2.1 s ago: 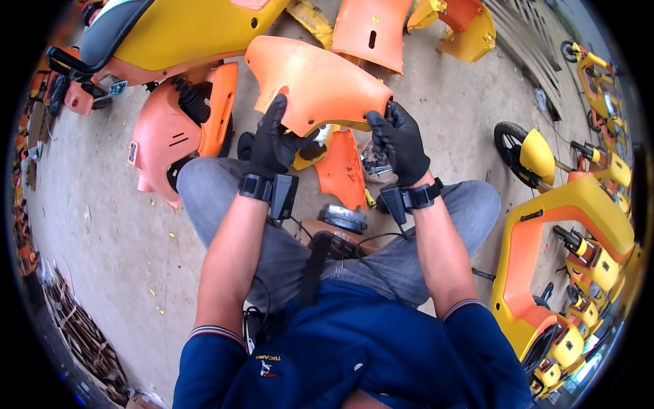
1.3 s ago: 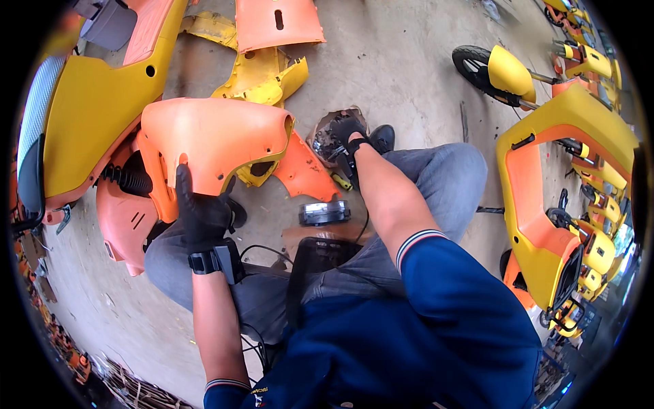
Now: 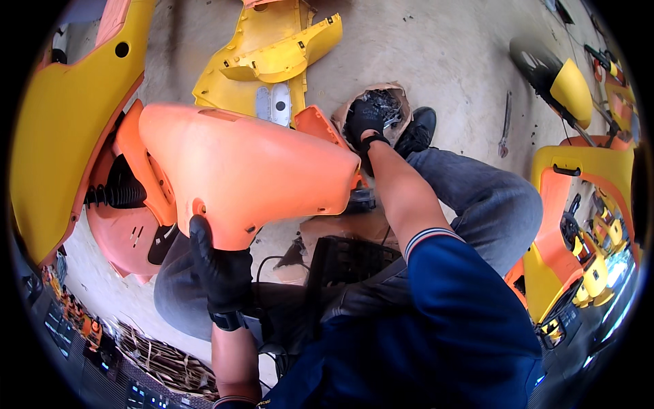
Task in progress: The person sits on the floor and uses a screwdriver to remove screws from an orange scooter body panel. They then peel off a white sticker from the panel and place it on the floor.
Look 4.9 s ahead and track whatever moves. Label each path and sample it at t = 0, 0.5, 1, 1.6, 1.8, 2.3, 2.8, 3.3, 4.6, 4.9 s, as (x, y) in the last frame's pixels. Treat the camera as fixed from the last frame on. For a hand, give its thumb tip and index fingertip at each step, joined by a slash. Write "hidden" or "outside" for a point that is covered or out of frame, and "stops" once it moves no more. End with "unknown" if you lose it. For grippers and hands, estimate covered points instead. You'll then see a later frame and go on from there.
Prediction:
orange and yellow scooter handlebar cover: (243, 168) (220, 165) (200, 175) (191, 172) (192, 163) (188, 165) (190, 163) (191, 162) (195, 167) (197, 165)
left hand: (228, 234)/(202, 208) (198, 218)/(206, 185) (193, 218)/(186, 181) (196, 207)/(189, 178) (200, 203)/(185, 179) (205, 206)/(187, 182) (206, 203)/(185, 181) (205, 204)/(186, 181) (190, 217)/(188, 179) (192, 214)/(190, 178)
right hand: (351, 112)/(354, 104) (370, 96)/(371, 97) (361, 102)/(358, 95) (312, 193)/(311, 170) (313, 184)/(311, 166) (312, 175)/(313, 159) (316, 180)/(321, 173) (316, 166)/(332, 158) (327, 177)/(314, 158) (330, 184)/(320, 165)

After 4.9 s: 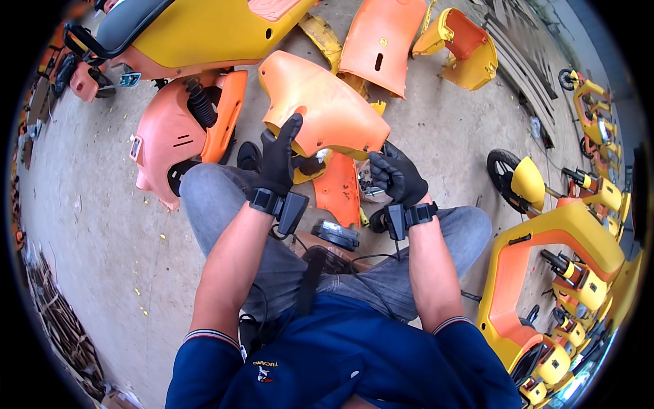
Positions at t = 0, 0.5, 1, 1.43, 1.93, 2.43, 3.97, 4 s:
orange and yellow scooter handlebar cover: (321, 104) (314, 103) (311, 102) (317, 109) (318, 112) (342, 113) (339, 112) (336, 113)
left hand: (299, 121)/(298, 113) (301, 120)/(291, 111) (300, 119)/(288, 110) (281, 112)/(296, 110) (281, 112)/(297, 110) (271, 109)/(315, 104) (278, 111)/(307, 105) (278, 111)/(305, 106)
right hand: (374, 155)/(370, 148) (366, 147)/(363, 147) (360, 153)/(358, 149) (386, 144)/(376, 135) (388, 143)/(384, 139) (381, 153)/(378, 150) (383, 175)/(378, 167) (384, 177)/(380, 169)

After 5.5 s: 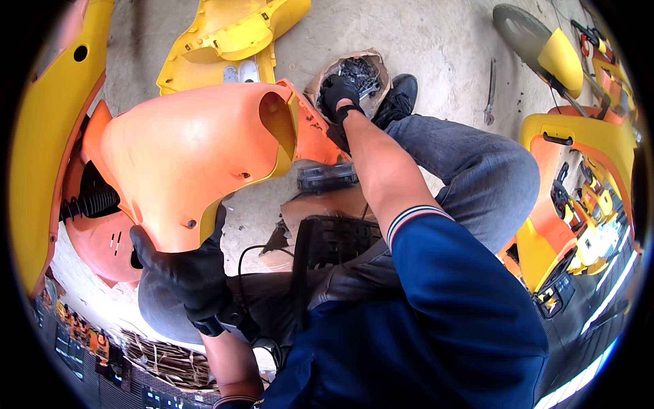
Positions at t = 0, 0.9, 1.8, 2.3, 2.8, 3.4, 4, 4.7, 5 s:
orange and yellow scooter handlebar cover: (189, 153) (188, 150) (144, 169) (144, 168) (136, 179) (133, 174) (129, 191) (134, 172) (136, 161)
small black screwdriver: hidden hidden (307, 90) (279, 141) (278, 133) (285, 126) (290, 126) (298, 154) (303, 166)
left hand: (215, 215)/(142, 217) (204, 217)/(142, 213) (132, 227)/(146, 174) (142, 218)/(141, 175) (147, 229)/(142, 183) (154, 224)/(144, 189) (157, 243)/(141, 193) (150, 224)/(144, 179) (146, 214)/(146, 170)
right hand: (325, 89)/(328, 83) (324, 88)/(327, 88) (299, 116)/(294, 107) (278, 151)/(284, 138) (279, 140)/(284, 127) (281, 130)/(285, 123) (285, 121)/(280, 121) (284, 118)/(272, 127) (289, 136)/(272, 136)

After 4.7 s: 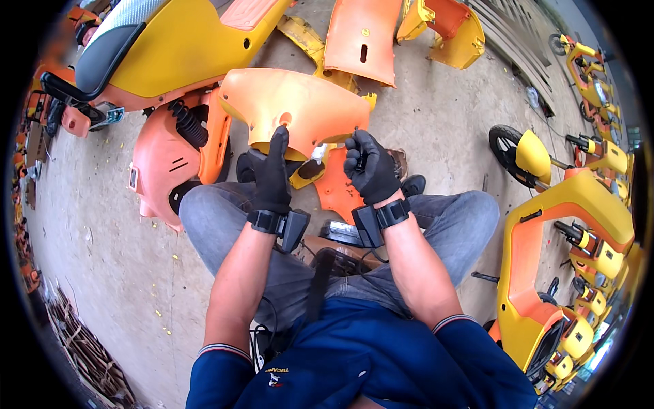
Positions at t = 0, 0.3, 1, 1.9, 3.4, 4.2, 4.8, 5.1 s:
left hand: (284, 130)/(281, 121) (277, 130)/(277, 122) (276, 131)/(277, 122) (278, 131)/(279, 122) (285, 134)/(265, 124) unknown
right hand: (363, 134)/(355, 137) (362, 142)/(352, 142) (354, 151)/(347, 154) (354, 151)/(349, 162) (354, 149)/(367, 146) (348, 150)/(353, 154) stops

